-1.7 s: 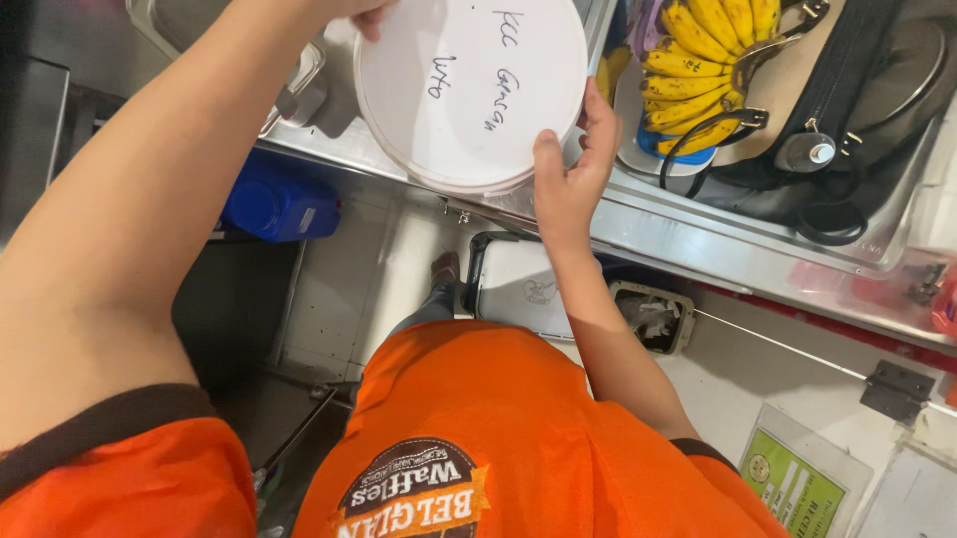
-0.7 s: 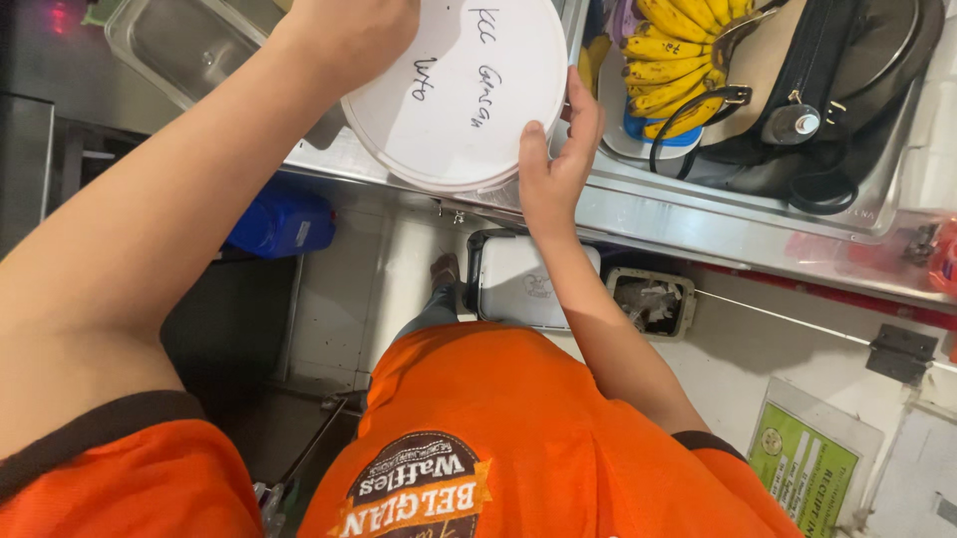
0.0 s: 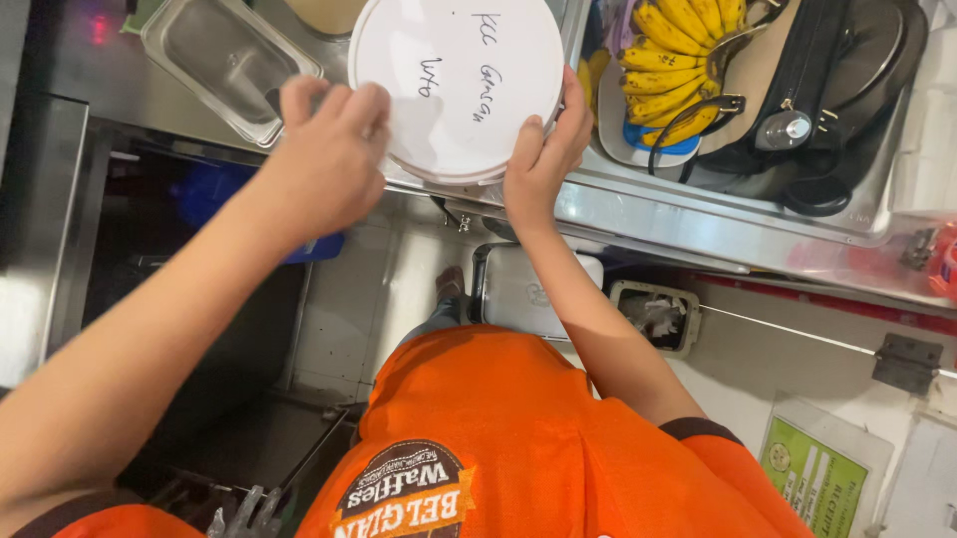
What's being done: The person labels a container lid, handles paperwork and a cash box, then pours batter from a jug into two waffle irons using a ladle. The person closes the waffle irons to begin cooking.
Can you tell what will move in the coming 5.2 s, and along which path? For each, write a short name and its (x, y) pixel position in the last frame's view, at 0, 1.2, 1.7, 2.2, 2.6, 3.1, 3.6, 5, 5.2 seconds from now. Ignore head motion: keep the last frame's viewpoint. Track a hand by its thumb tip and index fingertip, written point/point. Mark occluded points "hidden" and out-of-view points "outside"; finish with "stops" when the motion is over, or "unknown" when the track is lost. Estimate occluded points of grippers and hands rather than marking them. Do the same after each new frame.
white lidded tub with handwriting: (456, 81) (454, 78) (457, 78) (457, 76) (458, 65) (461, 75) (460, 71) (448, 57) (452, 61)
crumpled white tissue: hidden hidden hidden hidden hidden outside hidden (568, 31) (569, 33)
right hand: (535, 125)/(566, 74) (534, 126)/(563, 74) (533, 125)/(560, 75) (531, 124)/(563, 73) (529, 122)/(560, 67) (528, 123)/(561, 63) (527, 119)/(569, 69) (580, 105)/(563, 56) (578, 110)/(563, 64)

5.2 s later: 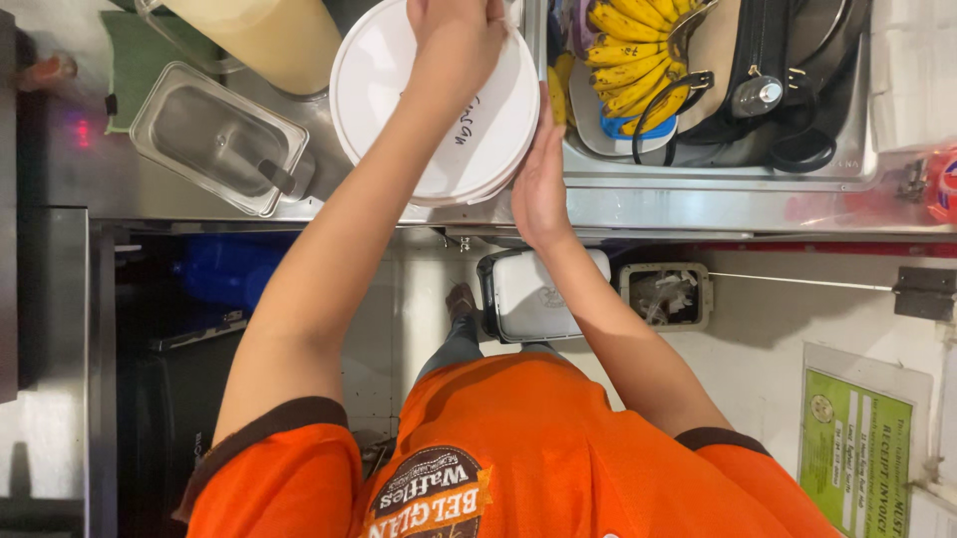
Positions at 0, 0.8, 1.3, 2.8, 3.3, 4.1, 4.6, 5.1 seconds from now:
crumpled white tissue: (539, 52) (546, 64) (517, 135) (465, 158) (403, 61) (411, 19) (440, 140) (442, 159)
right hand: (563, 124)/(539, 82) (552, 124)/(531, 89) (546, 116)/(531, 81) (527, 109)/(535, 61) stops

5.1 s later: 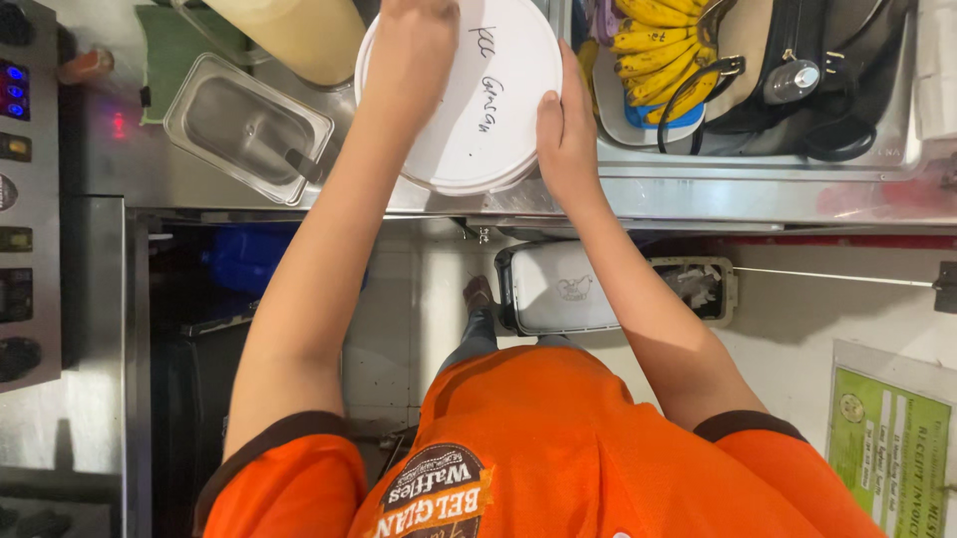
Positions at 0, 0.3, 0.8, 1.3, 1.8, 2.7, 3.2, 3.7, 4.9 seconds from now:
crumpled white tissue: (467, 148) (467, 160) (445, 179) (424, 198) (353, 146) (468, 201) (356, 125) (539, 154) outside
left hand: (444, 27)/(449, 21) (452, 199)/(459, 181) (487, 186)/(485, 186) (439, 228)/(424, 210) (375, 165)/(367, 156) (470, 219)/(459, 211) (374, 146)/(366, 139) (535, 201)/(526, 181) outside
right hand: (550, 100)/(563, 49) (552, 99)/(564, 50) (562, 93)/(565, 44) (552, 103)/(562, 43) (551, 99)/(550, 38) (541, 49)/(495, 7) (537, 33)/outside (543, 26)/outside unknown

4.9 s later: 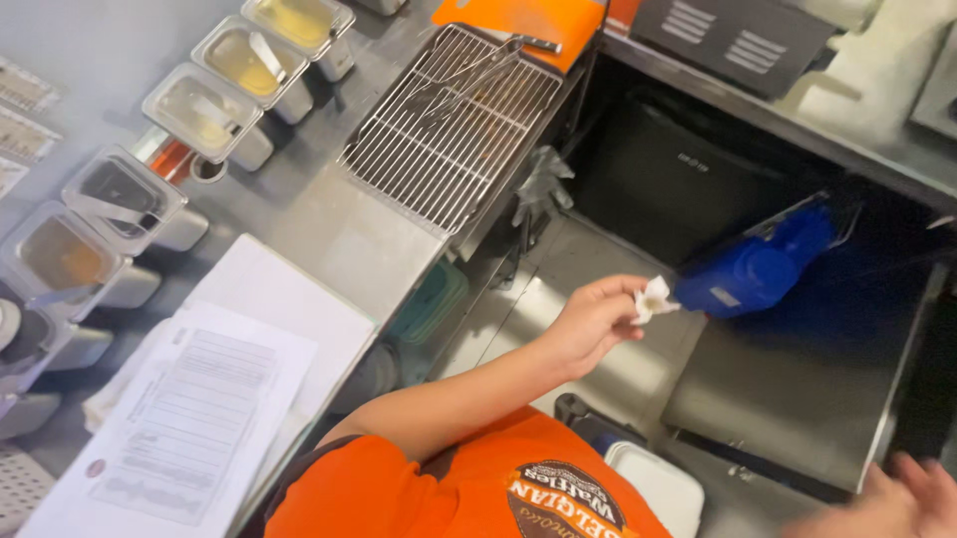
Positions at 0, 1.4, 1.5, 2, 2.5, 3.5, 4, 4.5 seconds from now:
crumpled white tissue: (653, 300) (500, 285) (491, 270) (434, 263) (461, 266) hidden hidden hidden
left hand: (637, 300)/(657, 284) (498, 283)/(503, 278) (491, 274)/(496, 266) (423, 258)/(426, 259) (454, 262)/(455, 257) (637, 391)/(640, 392) (696, 457)/(693, 455) (638, 416)/(635, 416)

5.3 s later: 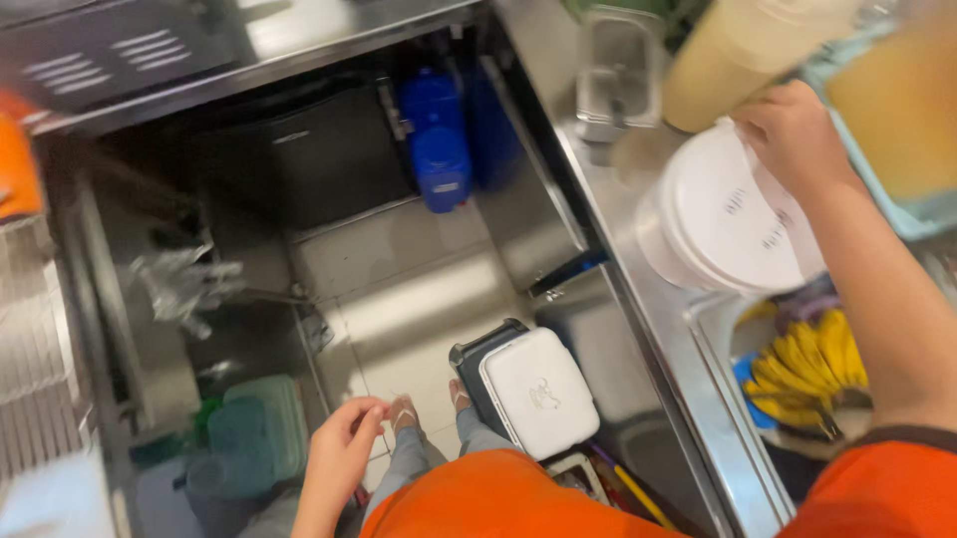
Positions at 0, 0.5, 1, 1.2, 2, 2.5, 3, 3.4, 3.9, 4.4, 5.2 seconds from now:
crumpled white tissue: (727, 126) (472, 154) outside outside outside outside hidden hidden hidden hidden hidden
left hand: (379, 411)/(386, 408) (307, 437)/(317, 426) outside outside outside outside outside outside outside (121, 479)/(96, 452) (379, 534)/(385, 503)
right hand: (743, 125)/(741, 123) (465, 197)/(460, 178) outside outside outside outside outside outside (19, 481)/(34, 498) (243, 410)/(238, 402) (624, 529)/(628, 530)

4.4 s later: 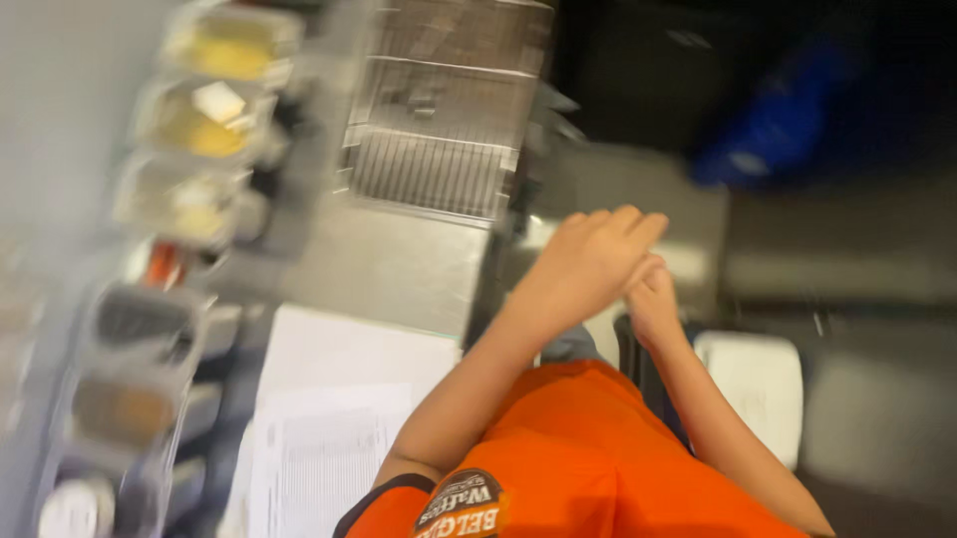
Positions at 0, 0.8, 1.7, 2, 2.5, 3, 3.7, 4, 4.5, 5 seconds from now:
printed paper forms: (329, 463) (329, 463) (329, 463) (362, 473) (393, 442) (414, 260) (418, 282) (420, 277) (407, 304) (420, 254)
left hand: (652, 267)/(652, 234) (740, 447)/(744, 424) (309, 498)/(261, 495) (300, 513)/(243, 520) outside/(241, 522) outside (292, 508)/outside (269, 511)/outside (249, 533)/outside (293, 479)/(274, 493)
right hand: (622, 265)/(613, 256) outside (453, 434)/(432, 421) (419, 478)/(349, 450) (376, 411)/(340, 371) (434, 259)/(422, 245) (421, 262)/(410, 254) (427, 264)/(416, 253) (403, 281)/(396, 275) (435, 229)/(424, 224)

